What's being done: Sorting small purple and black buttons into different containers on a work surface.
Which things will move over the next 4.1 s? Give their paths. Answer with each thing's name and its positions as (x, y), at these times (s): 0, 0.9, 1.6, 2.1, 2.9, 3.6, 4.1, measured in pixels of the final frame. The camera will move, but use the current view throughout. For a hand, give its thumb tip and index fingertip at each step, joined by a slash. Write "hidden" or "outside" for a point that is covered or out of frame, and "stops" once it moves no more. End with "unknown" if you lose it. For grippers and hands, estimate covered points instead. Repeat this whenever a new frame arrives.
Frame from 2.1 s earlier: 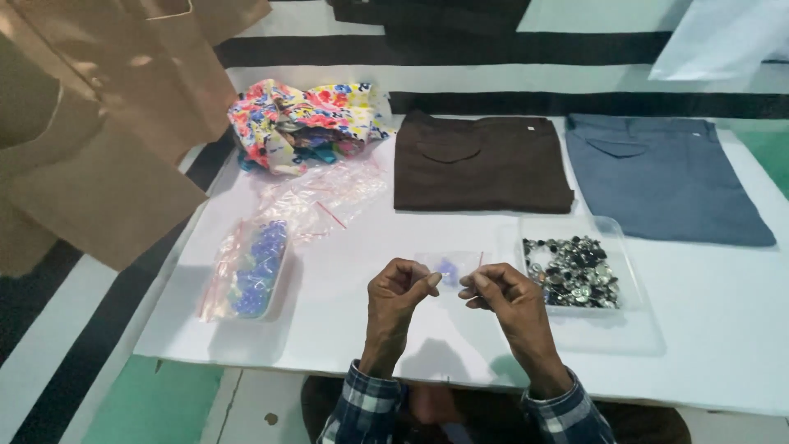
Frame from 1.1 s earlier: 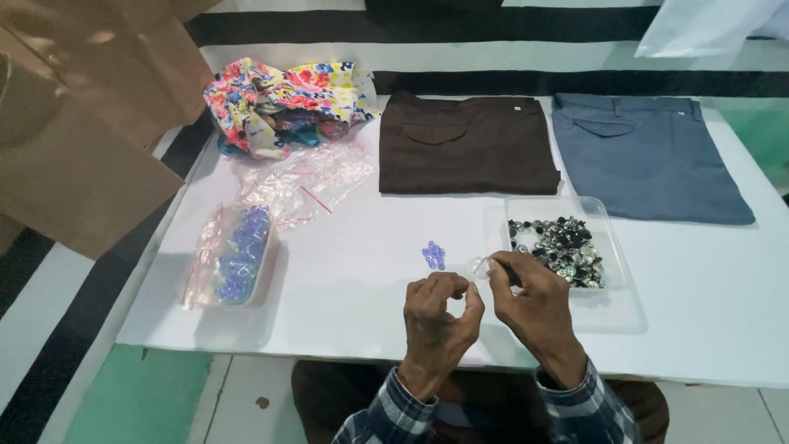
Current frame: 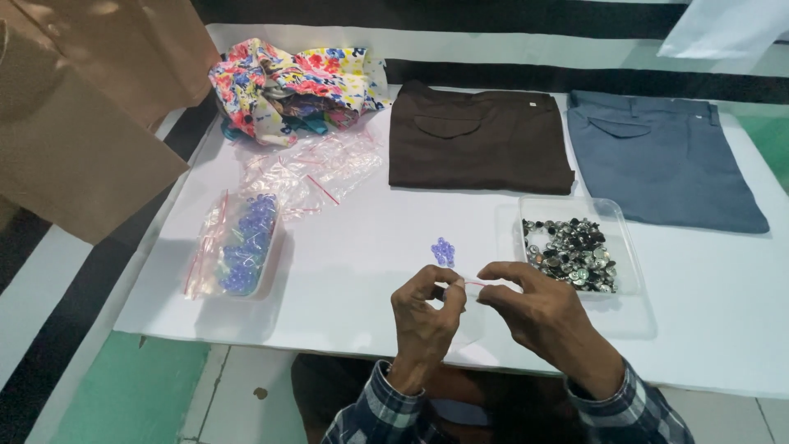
small clear zip bag: (473, 294) (479, 368) (469, 319) (468, 348) (457, 345) (443, 336) (438, 322)
left hand: (455, 284)/(459, 287) (473, 372)/(459, 367) (466, 341)/(469, 328) (461, 350)/(452, 346) (453, 345)/(433, 350) (436, 327)/(431, 329) (435, 318)/(431, 307)
right hand: (491, 295)/(484, 295) (493, 358)/(502, 360) (486, 330)/(468, 320) (490, 349)/(482, 336) (491, 345)/(468, 339) (461, 340)/(455, 329) (468, 318)/(456, 298)

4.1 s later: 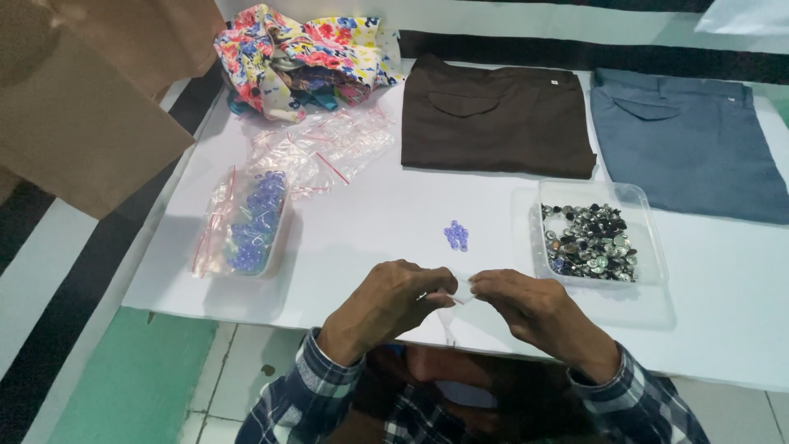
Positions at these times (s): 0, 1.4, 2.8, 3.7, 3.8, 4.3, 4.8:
small clear zip bag: (454, 308) (433, 264) (423, 262) (446, 261) (446, 261) (420, 255) (436, 258)
bunch of small purple buttons: (456, 234) (456, 234) (449, 234) (452, 243) (452, 243) (418, 267) (433, 268)
left hand: (452, 305)/(448, 293) (424, 260)/(428, 253) (417, 258)/(421, 248) (441, 255)/(442, 244) (439, 256)/(442, 245) (410, 253)/(412, 244) (427, 252)/(430, 245)
right hand: (485, 305)/(474, 285) (470, 245)/(469, 237) (467, 244)/(455, 227) (456, 249)/(450, 232) (465, 245)/(450, 230) (450, 241)/(451, 221) (470, 246)/(467, 236)

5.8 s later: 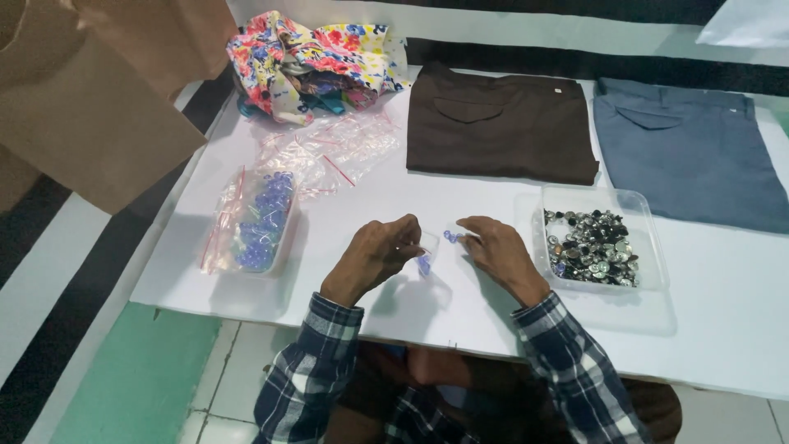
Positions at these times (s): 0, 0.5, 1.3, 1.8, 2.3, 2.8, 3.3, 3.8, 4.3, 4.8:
small clear zip bag: (425, 254) (434, 254) (443, 252) (461, 245) (454, 256) (442, 261) (367, 251) (251, 223) stops
bunch of small purple buttons: (424, 264) (432, 264) (443, 261) (470, 264) (460, 268) (441, 270) (367, 265) (258, 227) hidden hidden
left hand: (416, 253)/(418, 244) (427, 253)/(428, 246) (436, 254)/(437, 243) (461, 263)/(447, 205) (450, 258)/(454, 229) (439, 254)/(438, 252) (339, 242)/(340, 237) (217, 212)/(207, 207) (219, 220)/(215, 197) (184, 215)/(188, 190)
right hand: (464, 236)/(460, 223) (465, 246)/(457, 237) (458, 227)/(449, 216) (466, 235)/(461, 234) (459, 238)/(456, 234) (448, 246)/(444, 245) (373, 258)/(373, 236) (251, 222)/(268, 201) (243, 213)/(255, 182) (243, 216)/(257, 183)

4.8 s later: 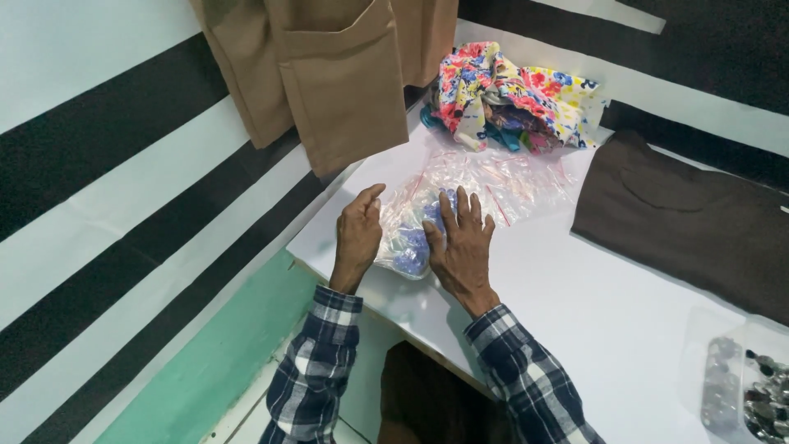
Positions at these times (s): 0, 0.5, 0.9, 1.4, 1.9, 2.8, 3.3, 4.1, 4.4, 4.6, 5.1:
left hand: (375, 203)/(385, 182) (381, 191)/(383, 176) (391, 197)/(390, 194) (384, 200)/(384, 199) (640, 318)/(652, 305) (737, 383)/(771, 382) (737, 379)/(764, 386) outside outside outside (785, 348)/outside
right hand: (424, 224)/(441, 197) (417, 223)/(426, 199) (415, 225)/(419, 204) (450, 228)/(453, 207) (660, 317)/(660, 301) outside outside/(784, 401) outside outside/(777, 398) (783, 395)/(775, 393) outside/(780, 379)

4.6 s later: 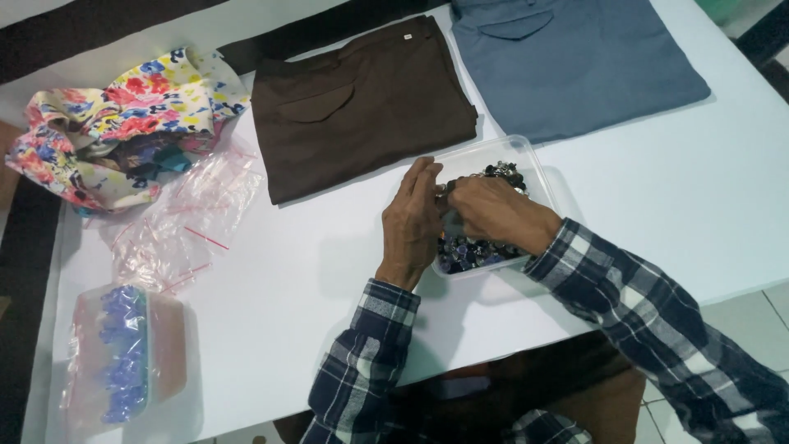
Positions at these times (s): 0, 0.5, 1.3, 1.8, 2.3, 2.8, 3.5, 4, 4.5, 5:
few small purple buttons: hidden hidden hidden hidden (454, 201) (451, 204) (445, 209) (435, 218) (333, 261) (342, 250)
left hand: (440, 191)/(442, 169) (428, 190)/(438, 169) (444, 198)/(448, 172) (437, 191)/(445, 172) (448, 229)/(457, 209) (439, 201)/(439, 188) (443, 220)/(439, 203) (438, 235)/(435, 216) (344, 264)/(337, 249) (342, 252)/(343, 246)
right hand: (467, 213)/(465, 214) (475, 202)/(460, 201) (461, 227)/(467, 230) (478, 233)/(474, 232) (466, 211)/(459, 212) (458, 223)/(456, 215) (457, 206)/(447, 204) (444, 211)/(438, 221) (334, 262)/(335, 257) (345, 251)/(345, 243)

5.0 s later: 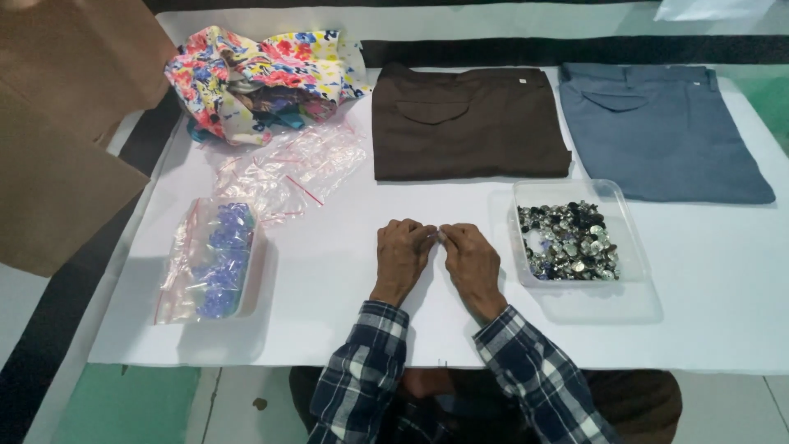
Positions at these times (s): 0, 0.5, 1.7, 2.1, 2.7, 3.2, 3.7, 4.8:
left hand: (432, 238)/(434, 233) (434, 241)/(436, 236) (495, 241)/(500, 239) (543, 242)/(548, 242) (552, 231)/(565, 223) (533, 212)/(543, 210) (536, 211)/(544, 209) (553, 203)/(562, 195)
right hand: (444, 235)/(442, 230) (447, 244)/(453, 224) (564, 249)/(555, 244) (576, 238)/(577, 236) (599, 227)/(584, 220) (580, 238)/(566, 233) (563, 241)/(559, 236) (582, 198)/(576, 185)

